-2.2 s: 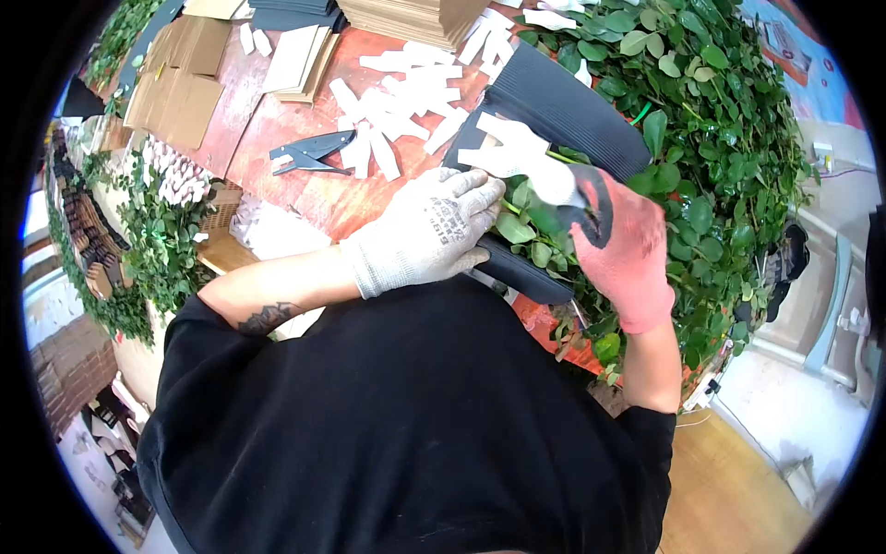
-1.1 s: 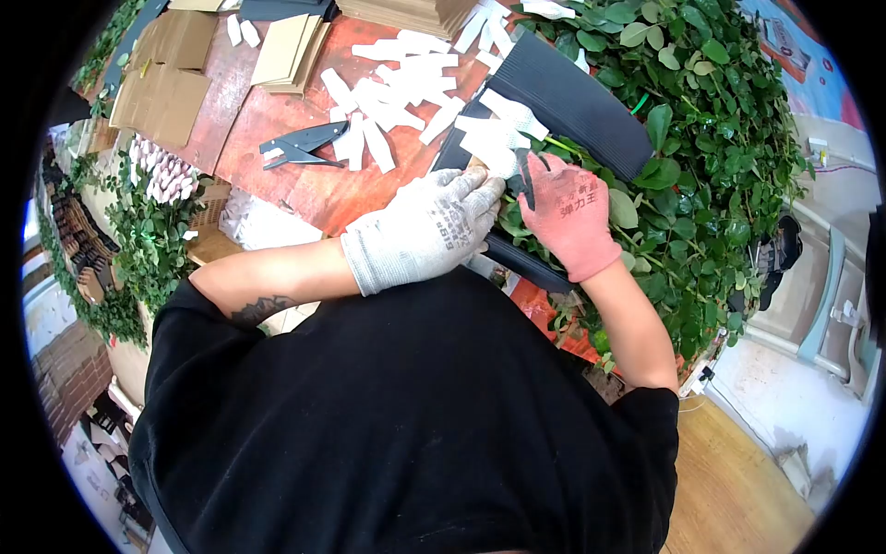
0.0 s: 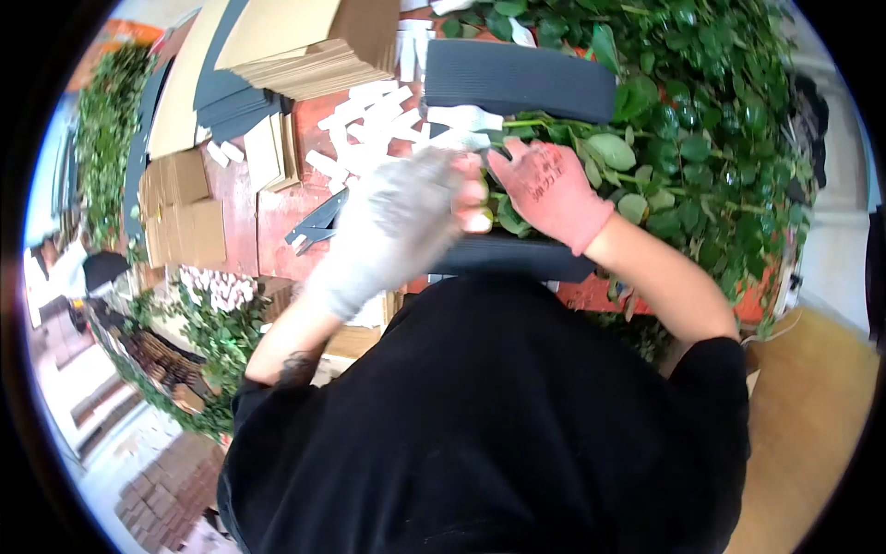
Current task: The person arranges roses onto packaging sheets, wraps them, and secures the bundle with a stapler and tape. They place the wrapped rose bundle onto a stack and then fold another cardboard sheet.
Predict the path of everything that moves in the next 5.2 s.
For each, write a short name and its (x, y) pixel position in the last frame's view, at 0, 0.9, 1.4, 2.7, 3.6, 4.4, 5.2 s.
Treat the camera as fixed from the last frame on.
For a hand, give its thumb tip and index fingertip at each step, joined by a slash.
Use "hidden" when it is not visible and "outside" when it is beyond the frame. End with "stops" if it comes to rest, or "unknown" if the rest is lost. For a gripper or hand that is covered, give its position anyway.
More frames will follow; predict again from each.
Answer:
pink rose with leafy stem: (468, 140) (468, 140) (479, 142) (464, 142) (464, 142) (469, 142) (516, 141)
left hand: (442, 211)/(445, 161) (479, 224)/(471, 174) (435, 146)/(437, 135) (434, 120)/(417, 132) (330, 143)/(335, 138) (437, 147)/(465, 124) (398, 161)/(396, 147)
right hand: (514, 175)/(495, 154) (520, 162)/(496, 141) (519, 155)/(501, 131) (522, 138)/(505, 113) (522, 145)/(503, 109) (510, 154)/(502, 123) (525, 154)/(510, 130)

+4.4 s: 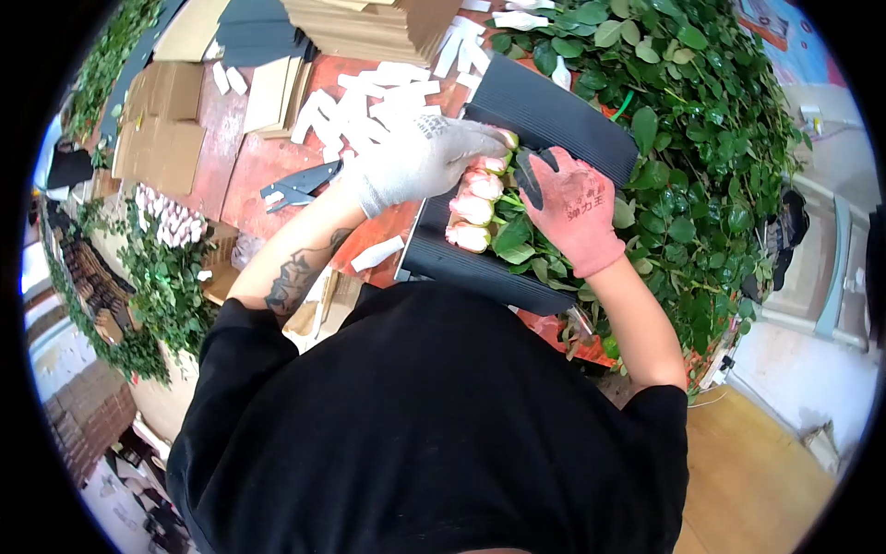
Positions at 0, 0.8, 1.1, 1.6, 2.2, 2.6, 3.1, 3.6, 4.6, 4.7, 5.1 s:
pink rose with leafy stem: (493, 162) (528, 174) (522, 172) (512, 169) (499, 165) (501, 164) (494, 162) (487, 160) stops
left hand: (464, 156)/(499, 145) (421, 156)/(423, 141) (482, 171)/(477, 171) (468, 133)/(463, 132) (497, 166)/(487, 155) (483, 157)/(482, 153) (497, 168)/(501, 156) (433, 169)/(448, 158) (465, 164)/(454, 162) stops
right hand: (527, 187)/(531, 157) (536, 190)/(531, 164) (528, 198)/(529, 166) (517, 191)/(523, 162) (514, 188)/(521, 159) (514, 192)/(522, 163) (516, 189)/(524, 160) (528, 204)/(531, 174) (500, 262)/(499, 225) (498, 261)/(498, 224) (491, 255)/(497, 219)

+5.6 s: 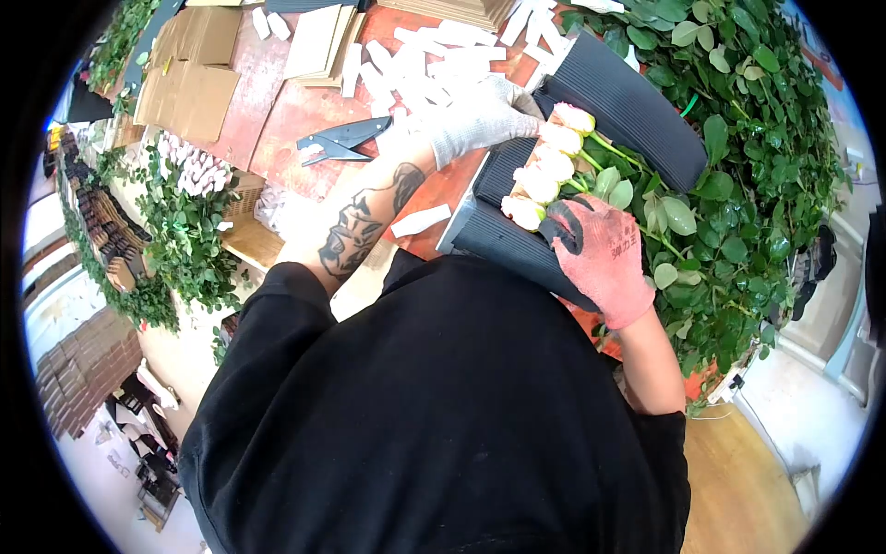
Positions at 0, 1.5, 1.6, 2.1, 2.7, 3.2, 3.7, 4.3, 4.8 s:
small brown cardboard sheet: (313, 42) (313, 42) (313, 42) (313, 42) (313, 42) (313, 42) (313, 42) (306, 26) (594, 169)
pink rose with leafy stem: (525, 212) (539, 220) (544, 224) (541, 222) (537, 220) (537, 220) (537, 220) (537, 220) hidden
left hand: (542, 129)/(535, 126) (506, 244)/(535, 225) (520, 240)/(542, 220) (535, 230)/(554, 208) (539, 222)/(557, 192) (561, 196)/(574, 161) (522, 144)/(536, 120) (319, 50)/(270, 25) (508, 171)/(530, 147)
right hand: (560, 238)/(564, 208) (565, 230)/(575, 199) (573, 226)/(583, 194) (583, 198)/(583, 177) (587, 184)/(596, 153) (596, 161)/(604, 132) (636, 221)/(664, 180) (626, 276)/(659, 229) (633, 197)/(621, 201)

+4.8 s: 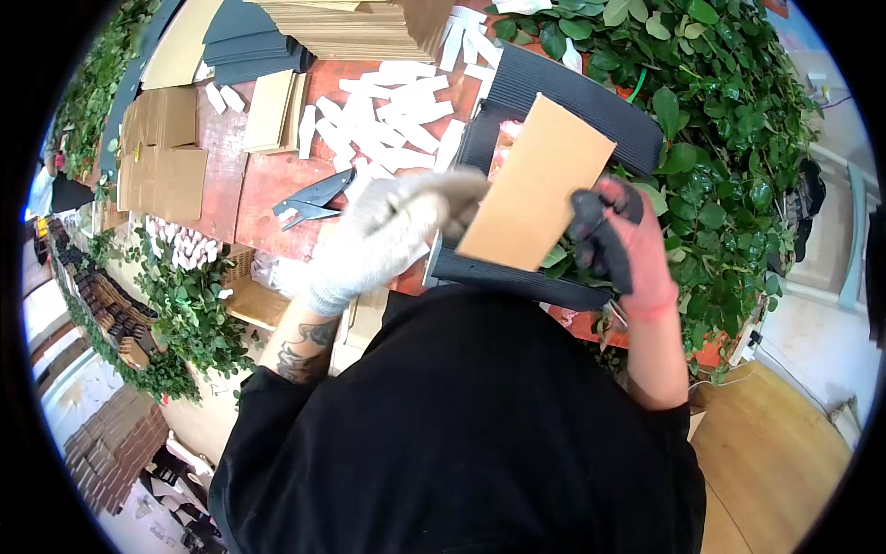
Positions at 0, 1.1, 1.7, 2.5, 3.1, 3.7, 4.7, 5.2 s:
black plier stapler: (313, 199) (313, 199) (313, 199) (313, 199) (313, 199) (271, 192) (445, 179) (387, 171)
black corrugated wrapping sheet: (609, 122) (599, 195) (597, 227) (553, 200) (505, 174) (506, 193) (525, 196) (519, 192)
small brown cardboard sheet: (536, 183) (525, 235) hidden hidden hidden hidden hidden hidden
left hand: (442, 214)/(467, 180) (531, 215)/(569, 154) (514, 205)/(544, 178) (525, 189)/(530, 166) (424, 160)/(421, 140) (299, 217)/(248, 193) (409, 220)/(436, 188) (358, 223)/(390, 186)
right hand: (582, 199)/(574, 204) (581, 256)/(591, 218) (614, 310)/(598, 252) (568, 213)/(579, 175) (509, 205)/(525, 185) (516, 207)/(537, 157) (525, 178)/(549, 138) (524, 179)/(543, 139)

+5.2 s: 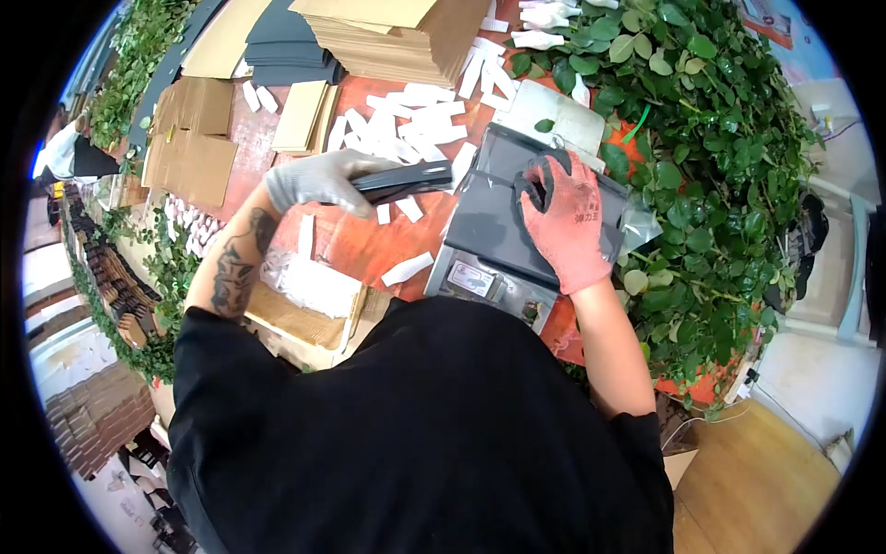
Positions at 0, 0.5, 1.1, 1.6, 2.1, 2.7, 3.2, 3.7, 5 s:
black plier stapler: (401, 180) (377, 177) (422, 98) (398, 105) (363, 207) (349, 212) (676, 281) (656, 267) (674, 277)
black corrugated wrapping sheet: (515, 205) (535, 179) (519, 206) (518, 211) (525, 210) (504, 205) (573, 228) (563, 227) (546, 235)
left hand: (371, 221)/(403, 194) (316, 235)/(341, 130) (428, 120)/(434, 72) (402, 123)/(396, 75) (364, 232)/(369, 166) (350, 233)/(342, 183) (559, 234)/(572, 191) (565, 210)/(551, 197) (614, 234)/(629, 230)
right hand: (523, 198)/(542, 162) (434, 209)/(439, 135) (545, 216)/(563, 180) (539, 204)/(560, 178) (538, 196)/(555, 175) (505, 258)/(521, 211) (644, 349)/(649, 265) (685, 300)/(679, 263) (706, 304)/(701, 260)

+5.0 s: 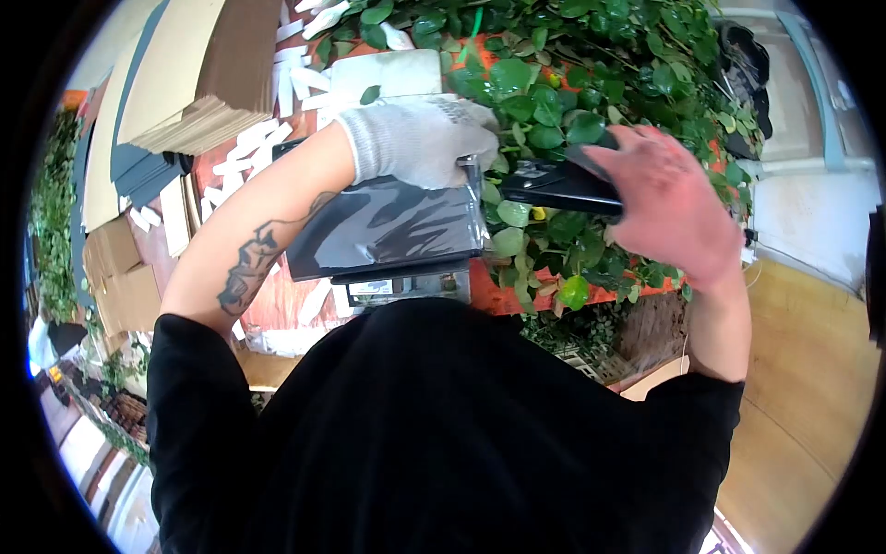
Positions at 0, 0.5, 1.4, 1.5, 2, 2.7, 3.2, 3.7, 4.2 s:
black plier stapler: (561, 188) (521, 192) (501, 192) (509, 191) (652, 159) (244, 328) (204, 276) (203, 282) (202, 288)
black corrugated wrapping sheet: (395, 215) (387, 217) (389, 201) (386, 201) (371, 199) stops
left hand: (456, 178)/(478, 160) (445, 163)/(480, 154) (358, 240)/(352, 185) (349, 247)/(340, 195) (296, 301)/(286, 292) (201, 319)/(198, 269) (215, 287)/(187, 263) (241, 304)/(201, 279) (466, 411)/(481, 385)
right hand: (622, 204)/(588, 151) (575, 223)/(547, 170) (548, 228)/(542, 185) (560, 226)/(552, 176) (690, 195)/(696, 147) (274, 348)/(269, 311) (324, 336)/(314, 313) (461, 380)/(473, 357) (572, 462)/(570, 454)

